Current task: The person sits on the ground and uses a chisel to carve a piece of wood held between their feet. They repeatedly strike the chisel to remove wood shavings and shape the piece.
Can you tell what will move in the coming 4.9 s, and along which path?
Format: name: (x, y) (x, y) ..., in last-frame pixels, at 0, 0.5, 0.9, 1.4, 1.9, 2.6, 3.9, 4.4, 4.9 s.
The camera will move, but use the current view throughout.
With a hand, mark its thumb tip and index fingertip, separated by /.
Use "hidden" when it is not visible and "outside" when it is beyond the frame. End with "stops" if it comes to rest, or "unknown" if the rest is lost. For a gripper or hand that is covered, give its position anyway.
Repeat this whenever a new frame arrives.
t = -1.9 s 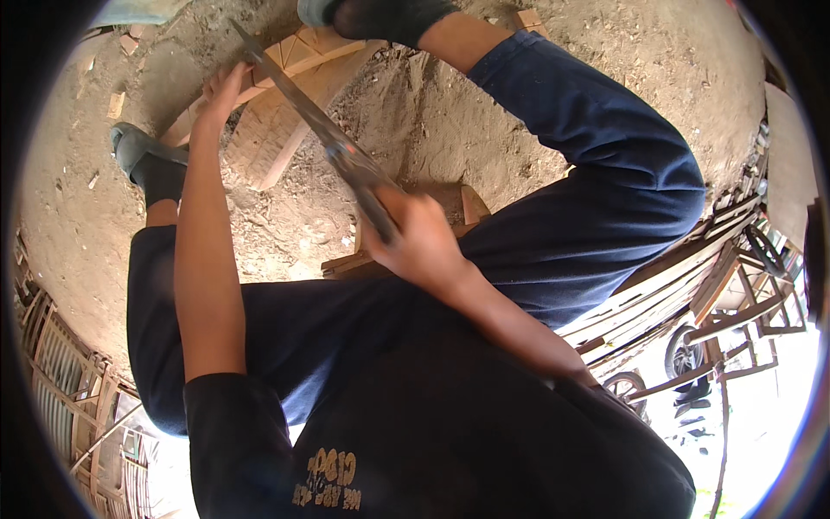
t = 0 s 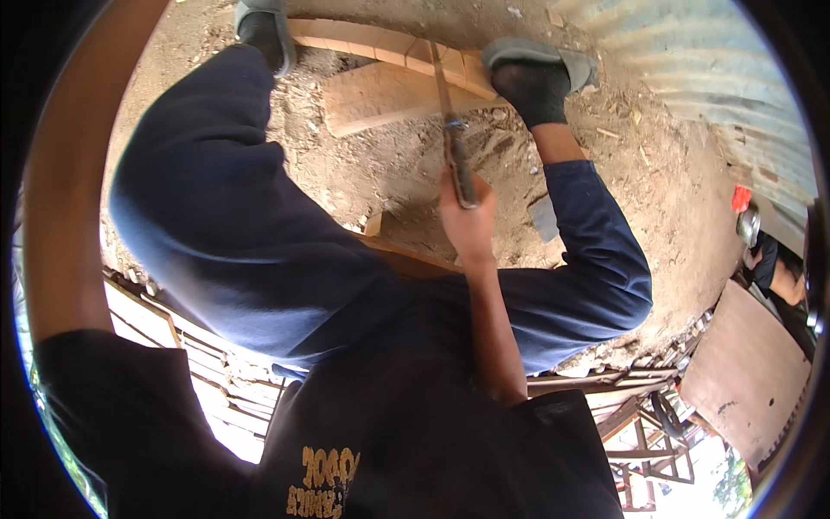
hand saw with dark handle: (453, 122) (469, 141) (455, 98) (460, 119) (451, 141) (451, 88) (458, 102) (456, 155) (453, 156)
right hand: (446, 187)/(446, 201) (460, 194)/(459, 210) (454, 156)/(453, 173) (459, 160)/(457, 179) (444, 178)/(446, 202) (444, 138)/(441, 154) (445, 141)/(445, 161) (450, 195)/(449, 212) (449, 194)/(446, 207)

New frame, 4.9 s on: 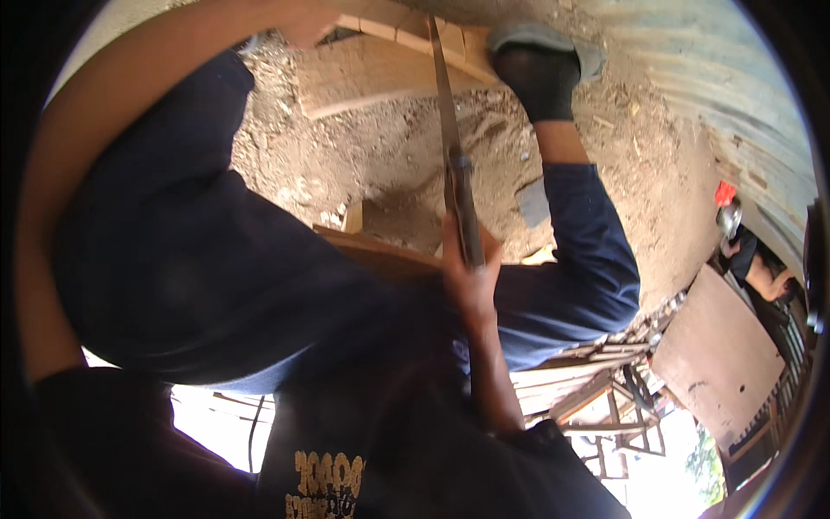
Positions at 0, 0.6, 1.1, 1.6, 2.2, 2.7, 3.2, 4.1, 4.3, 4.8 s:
hand saw with dark handle: (455, 153) (450, 76) (461, 76) (452, 164) (444, 110) (454, 80) (461, 76) (461, 92) (460, 130) (449, 79)
left hand: (309, 41)/(297, 41) (301, 44)/(294, 40) (316, 43)/(321, 35) (309, 50)/(309, 41) (283, 77)/(288, 50) (385, 24)/outside outside outside outside/(380, 1) outside
right hand: (448, 197)/(444, 210) (440, 133)/(435, 148) (447, 126)/(444, 143) (443, 198)/(439, 210) (430, 170)/(433, 171) (437, 142)/(439, 143) (445, 131)/(439, 148) (448, 151)/(443, 166) (449, 189)/(445, 203) (437, 140)/(435, 150)

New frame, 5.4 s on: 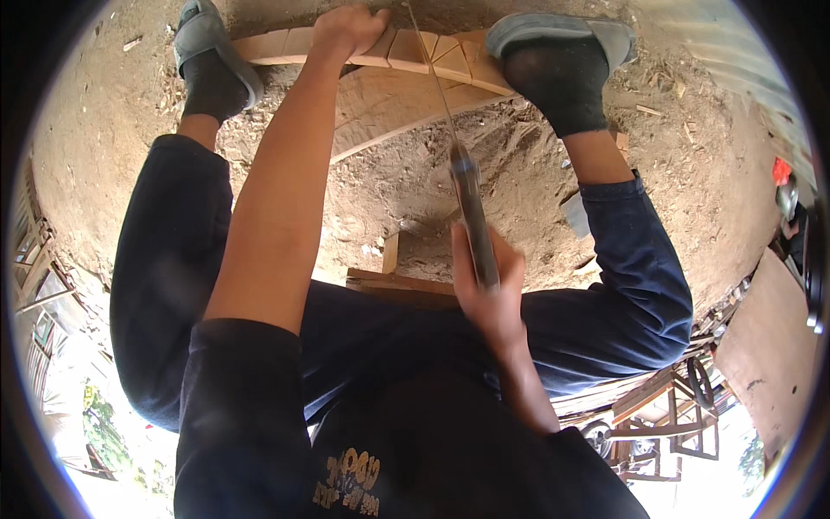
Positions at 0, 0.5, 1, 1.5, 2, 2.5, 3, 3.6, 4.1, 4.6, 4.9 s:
hand saw with dark handle: (460, 158) (459, 187) (446, 108) (426, 86) (443, 142) (464, 181) (444, 131) (453, 141) (480, 231) (466, 160) (484, 229)
left hand: (382, 13)/(358, 20) (377, 11)/(352, 17) (380, 11)/(355, 20) (374, 10)/(350, 12) (363, 9)/(339, 16) (372, 7)/(349, 14) (356, 12)/(342, 9) (363, 10)/(339, 14) (371, 8)/(347, 15) stops
right hand: (454, 229)/(457, 237) (448, 233)/(449, 241) (442, 182)/(446, 197) (427, 175)/(432, 166) (439, 210)/(442, 198) (463, 242)/(466, 247) (442, 202)/(445, 200) (451, 218)/(454, 219) (472, 285)/(474, 266) (465, 234)/(463, 237) (477, 289)/(476, 285)

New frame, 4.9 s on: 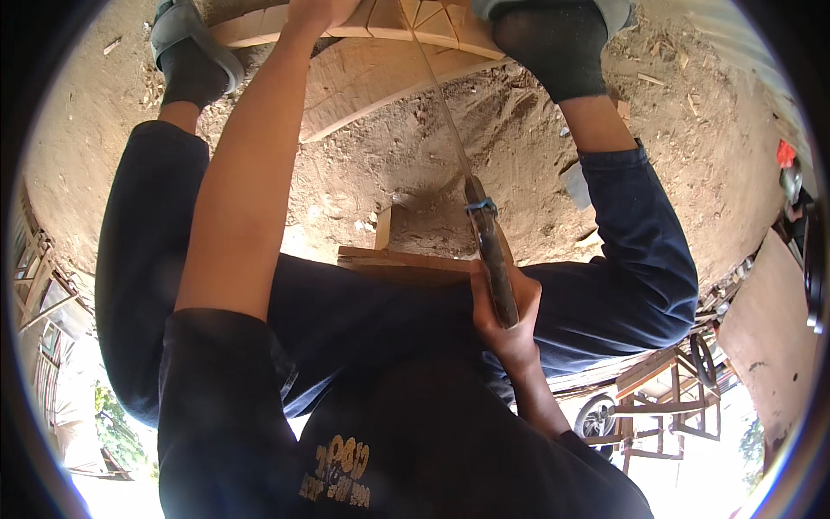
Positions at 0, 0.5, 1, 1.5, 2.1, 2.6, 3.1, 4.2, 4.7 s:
hand saw with dark handle: (477, 201) (451, 133) (408, 31) (588, 178) (675, 291) (676, 354) (662, 356) (631, 237) (495, 171)
curved wooden piece with saw cuts: (350, 21) (349, 21) (354, 17) (361, 26) (302, 76) (302, 76) (302, 76) (340, 32) (358, 81)
left hand: outside outside outside outside/(357, 4) (621, 366)/(614, 347) outside outside (337, 50)/(331, 4) (357, 106)/(333, 66)
right hand: (472, 265)/(471, 261) (454, 202)/(450, 205) (407, 96)/(413, 95) (575, 253)/(569, 256) (630, 334)/(617, 323) (637, 379)/(623, 371) (622, 384)/(598, 391) (592, 307)/(583, 305) (483, 253)/(485, 246)

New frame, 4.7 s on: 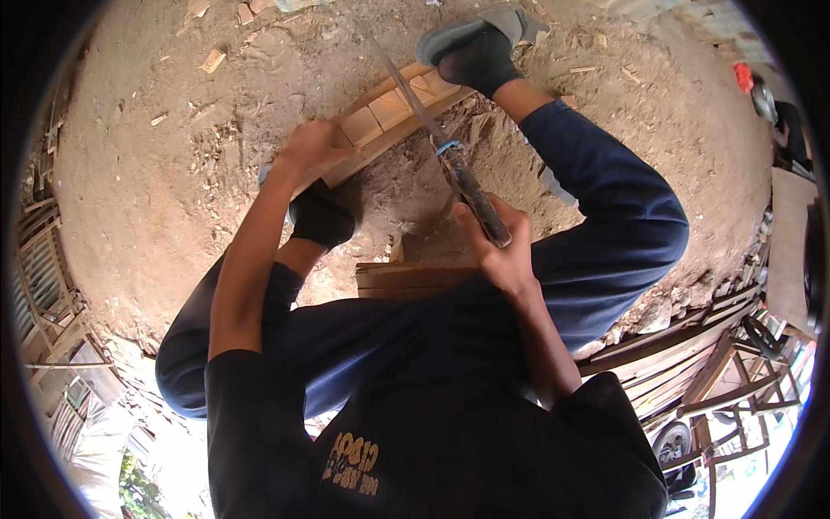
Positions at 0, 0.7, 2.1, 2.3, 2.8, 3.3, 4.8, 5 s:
hand saw with dark handle: (446, 147) (429, 153) (409, 158) (403, 151) (400, 156) (396, 148) stops
left hand: (357, 154)/(336, 130) (362, 154)/(334, 142) (373, 97)/(357, 113) (371, 98)/(359, 112) (374, 96)/(361, 120) stops
right hand: (457, 212)/(463, 214) (437, 209)/(444, 215) (412, 207)/(423, 223) (405, 206)/(413, 214) (397, 207)/(407, 224) (396, 199)/(406, 214) stops

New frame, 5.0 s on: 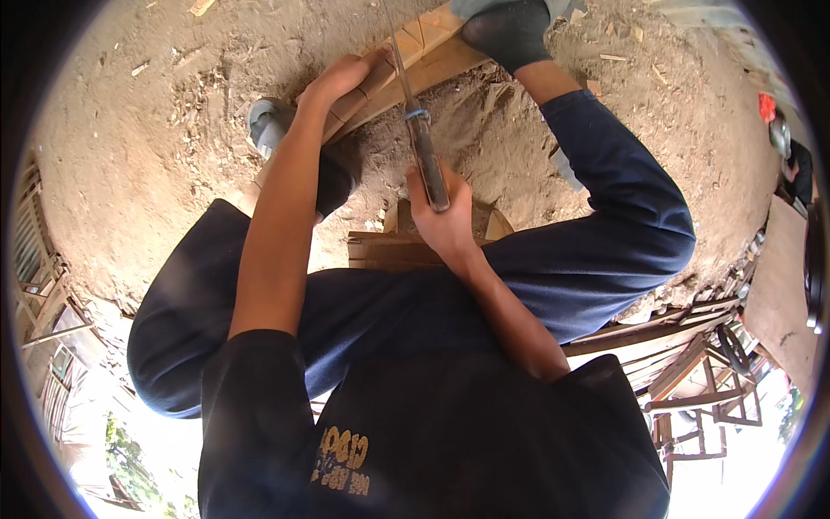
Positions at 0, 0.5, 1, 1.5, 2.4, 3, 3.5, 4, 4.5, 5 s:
hand saw with dark handle: (415, 113) (415, 115) (412, 101) (416, 126) (429, 124) (422, 122) (428, 132) (420, 101) (427, 128) (423, 119)
right hand: (409, 169)/(416, 187) (411, 173)/(418, 190) (405, 158)/(413, 178) (410, 181)/(417, 198) (426, 180)/(430, 198) (417, 182)/(425, 198) (422, 182)/(427, 199) (415, 169)/(420, 184) (419, 179)/(424, 195) (417, 173)/(421, 186)

